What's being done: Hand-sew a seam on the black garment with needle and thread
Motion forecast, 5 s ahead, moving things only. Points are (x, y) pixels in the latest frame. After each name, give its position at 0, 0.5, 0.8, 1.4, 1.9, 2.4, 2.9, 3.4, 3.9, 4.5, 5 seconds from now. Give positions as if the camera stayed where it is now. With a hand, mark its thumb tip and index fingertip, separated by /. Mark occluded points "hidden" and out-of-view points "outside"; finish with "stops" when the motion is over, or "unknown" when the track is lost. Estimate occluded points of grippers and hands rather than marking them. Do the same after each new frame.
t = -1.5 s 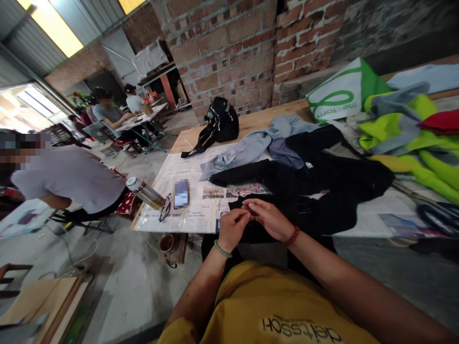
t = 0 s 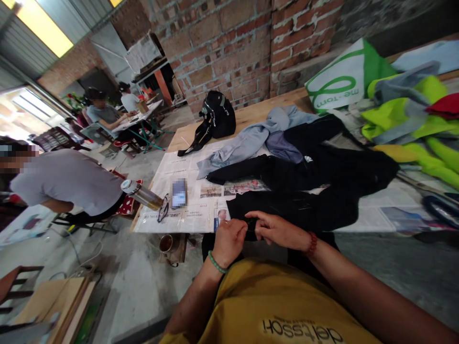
black garment with white stripes: (310, 185) (310, 185) (310, 185) (310, 185) (306, 180) (290, 176) (297, 181) (298, 182) stops
sewing needle with thread: (251, 227) (255, 225) (254, 227) (255, 229) (227, 220) hidden hidden hidden hidden (271, 230) (402, 203)
left hand: (243, 227)/(248, 228) (256, 234)/(256, 216) (252, 231)/(256, 229) (251, 231)/(257, 232) (225, 212)/(227, 211) (231, 171)/(234, 169) (228, 230)/(233, 229) (203, 216)/(205, 215) (208, 276)/(202, 285) (277, 232)/(279, 240) (274, 238)/(276, 244)
right hand: (258, 231)/(244, 218) (256, 229)/(244, 213) (254, 228)/(243, 215) (253, 213)/(244, 210) (271, 197)/(270, 193) (272, 146)/(270, 143) (283, 218)/(278, 213) (229, 224)/(219, 217) (230, 228)/(221, 217) (274, 231)/(269, 231) unknown

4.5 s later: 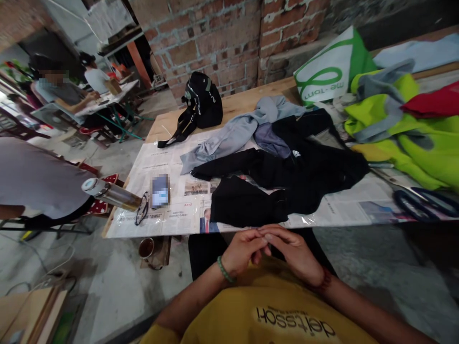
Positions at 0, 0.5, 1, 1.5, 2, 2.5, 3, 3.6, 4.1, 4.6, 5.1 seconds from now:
sewing needle with thread: (261, 235) (392, 206) (351, 211) (277, 196) (300, 188) (287, 193) stops
left hand: (269, 238)/(269, 244) (264, 242)/(265, 247) (270, 223)/(270, 204) (250, 187)/(253, 186) (231, 204)/(230, 206) (200, 192)/(202, 188) (266, 222)/(268, 208) (226, 191)/(226, 185) (244, 227)/(242, 218) (214, 244)/(222, 247) (239, 276)/(254, 266)

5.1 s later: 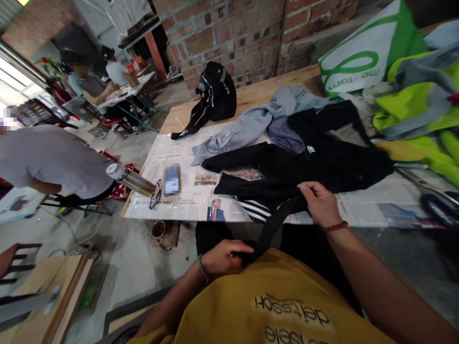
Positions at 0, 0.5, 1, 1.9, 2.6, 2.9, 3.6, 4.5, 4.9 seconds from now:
left hand: (241, 260)/(256, 253) (252, 263)/(266, 266) unknown

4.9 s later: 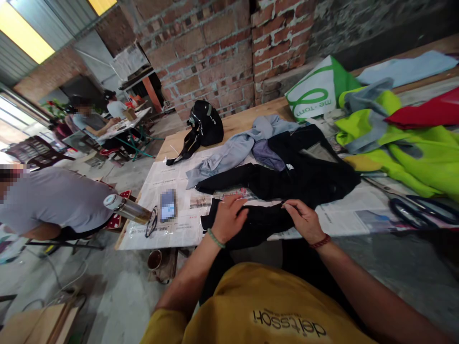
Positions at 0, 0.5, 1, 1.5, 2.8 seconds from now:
black garment with white stripes: (280, 194) (283, 193) (281, 193) (277, 195) (273, 204)
sewing needle with thread: (283, 205) (286, 200) (284, 201) (275, 203) (274, 190)
left hand: (244, 210)/(246, 201) (281, 220)/(275, 210) (249, 201)/(249, 202) (275, 216)/(275, 218) (237, 241)/(234, 218)
right hand: (286, 205)/(282, 205) (292, 201)/(287, 201) (290, 201)/(286, 202) (286, 201)/(281, 199) (275, 192)/(273, 195)

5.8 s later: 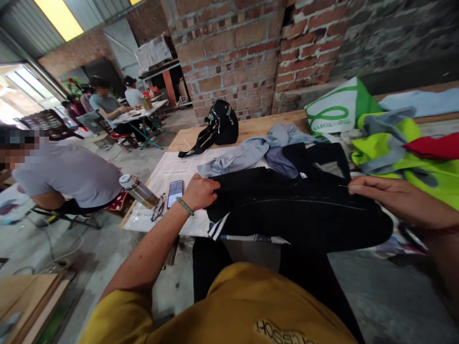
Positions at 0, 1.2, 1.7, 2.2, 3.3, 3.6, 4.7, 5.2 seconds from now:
black garment with white stripes: (294, 203) (295, 207) (298, 212) (307, 213) (296, 208) (294, 199) (296, 203) (296, 203)
sewing needle with thread: hidden (349, 225) (349, 244) (349, 267) (327, 203) (322, 187) hidden (288, 218)
left hand: (214, 193)/(215, 192) (214, 205)/(220, 195) (261, 196)/(262, 187) (248, 224)/(248, 220) (242, 195)/(244, 196) (231, 187)/(232, 189) (219, 199)/(221, 193) (292, 246)/(289, 227)

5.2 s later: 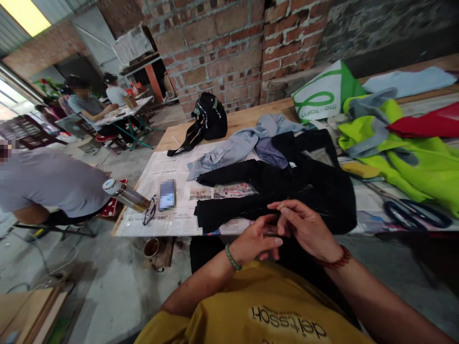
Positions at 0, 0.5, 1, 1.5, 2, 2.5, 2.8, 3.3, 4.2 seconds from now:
black garment with white stripes: (285, 194) (286, 205) (284, 183) (287, 179) (283, 178) (281, 184) stops
sewing needle with thread: (278, 211) (322, 202) (276, 194) (276, 191) (275, 189) (271, 194) stops
left hand: (282, 240)/(280, 220) (253, 209)/(256, 210) (265, 199)/(264, 199) (270, 202)/(268, 198) (264, 200)/(268, 192) (266, 194)/(267, 195) (267, 194)/(268, 194) (266, 194)/(268, 195) (268, 196)/(270, 198)
right hand: (283, 209)/(279, 209) (328, 203)/(322, 196) (284, 193)/(280, 193) (285, 189)/(282, 191) (283, 189)/(280, 191) (275, 198)/(271, 198) (277, 201)/(273, 202) (276, 203)/(272, 204) (272, 199)/(270, 200)

